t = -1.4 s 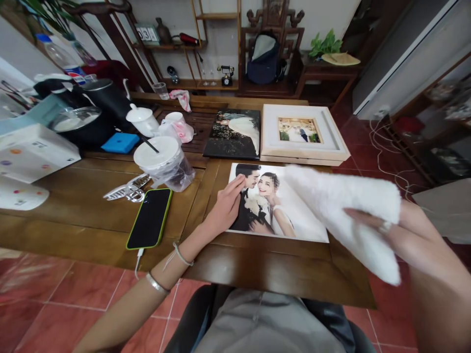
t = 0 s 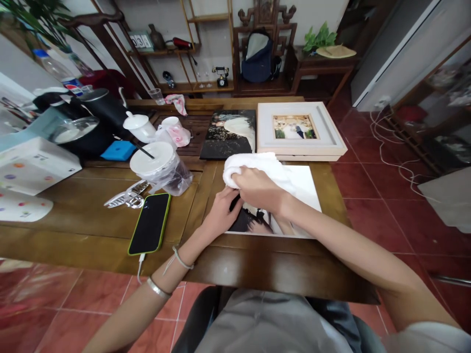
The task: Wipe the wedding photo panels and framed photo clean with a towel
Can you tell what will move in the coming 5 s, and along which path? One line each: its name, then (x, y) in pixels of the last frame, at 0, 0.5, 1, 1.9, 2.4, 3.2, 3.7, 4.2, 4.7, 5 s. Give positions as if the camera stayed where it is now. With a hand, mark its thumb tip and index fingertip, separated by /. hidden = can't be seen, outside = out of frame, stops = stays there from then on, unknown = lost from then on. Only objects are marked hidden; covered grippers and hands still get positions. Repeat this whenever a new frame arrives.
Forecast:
white towel: (261, 175) (320, 187) (318, 200) (314, 223) (312, 177) (304, 229) (306, 172) (286, 192) (306, 206) (280, 180)
left hand: (245, 198)/(250, 196) (245, 199)/(250, 184) stops
right hand: (248, 185)/(238, 186) (325, 201)/(316, 204) unknown

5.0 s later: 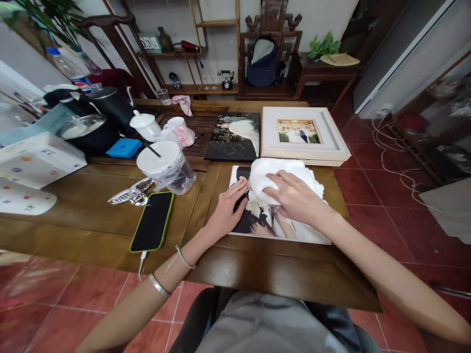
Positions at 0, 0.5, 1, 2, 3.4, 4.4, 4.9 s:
white towel: (283, 182) (293, 225) (305, 225) (334, 224) (370, 198) (309, 203) (356, 237)
right hand: (281, 199)/(268, 192) (267, 254)/(264, 252) unknown

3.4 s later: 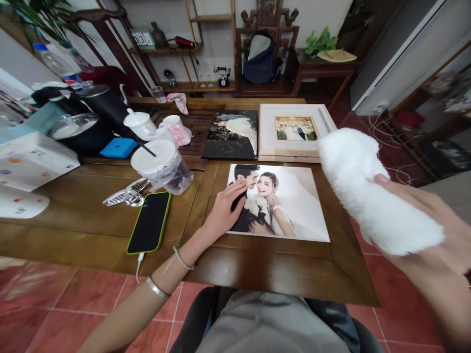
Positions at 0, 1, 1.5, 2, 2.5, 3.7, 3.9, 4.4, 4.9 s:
white towel: (368, 194) (307, 200) (355, 234) (300, 178) (301, 234) (298, 237) (311, 222) (285, 180) (290, 207)
right hand: (366, 211)/(359, 215) (314, 232)/(298, 228) (370, 242)/(368, 256) (290, 201)/(284, 195) (299, 272)/(286, 270) (293, 266)/(273, 259) (309, 235)/(309, 233) (277, 199)/(269, 201) (279, 236)/(266, 232)

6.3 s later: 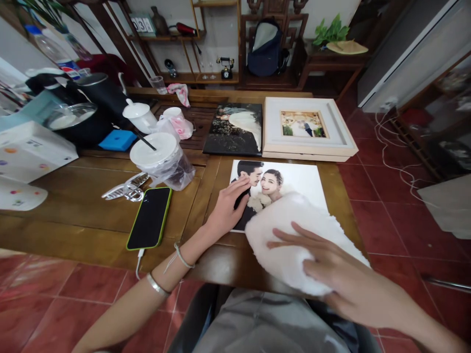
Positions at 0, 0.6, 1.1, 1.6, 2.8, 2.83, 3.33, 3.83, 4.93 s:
white towel: (300, 241) (275, 172) (279, 221) (384, 197) (324, 171) (317, 170) (307, 206) (364, 222) (308, 242)
left hand: (249, 195)/(256, 185) (241, 191)/(245, 171) (241, 191)/(252, 177) (248, 195)/(255, 184) stops
right hand: (325, 274)/(306, 280) (260, 193)/(251, 191) (283, 257)/(270, 265) (378, 228)/(386, 244) (340, 202)/(336, 209) (332, 201)/(326, 207) (313, 242)/(302, 245) (372, 209)/(360, 205) (333, 265)/(324, 266)

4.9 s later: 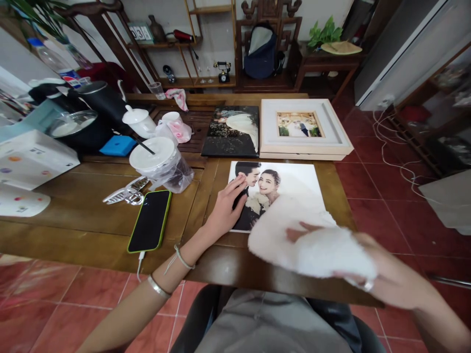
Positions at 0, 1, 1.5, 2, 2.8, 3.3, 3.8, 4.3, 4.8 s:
white towel: (305, 240) (296, 237) (290, 189) (285, 240) (263, 174) (323, 184) (325, 214) (328, 247) (309, 188)
right hand: (329, 262)/(321, 263) (317, 271)/(303, 277) (280, 215)/(271, 211) (306, 274)/(294, 288) (260, 185)/(254, 185) (319, 190)/(323, 199) unknown

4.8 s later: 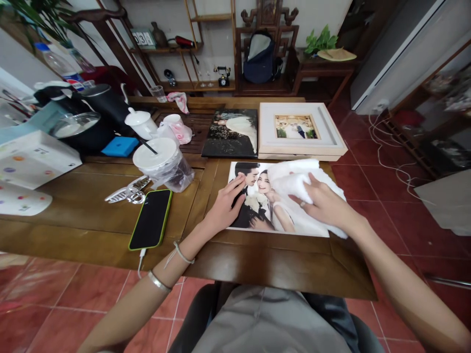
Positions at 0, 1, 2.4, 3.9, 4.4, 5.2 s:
white towel: (305, 186) (302, 221) (289, 188) (286, 188) (292, 218) (286, 217)
right hand: (298, 198)/(295, 200) (317, 255)/(302, 255) (275, 194)/(271, 192) (283, 213)/(269, 210) (313, 249)/(292, 243) (292, 253)/(274, 250)

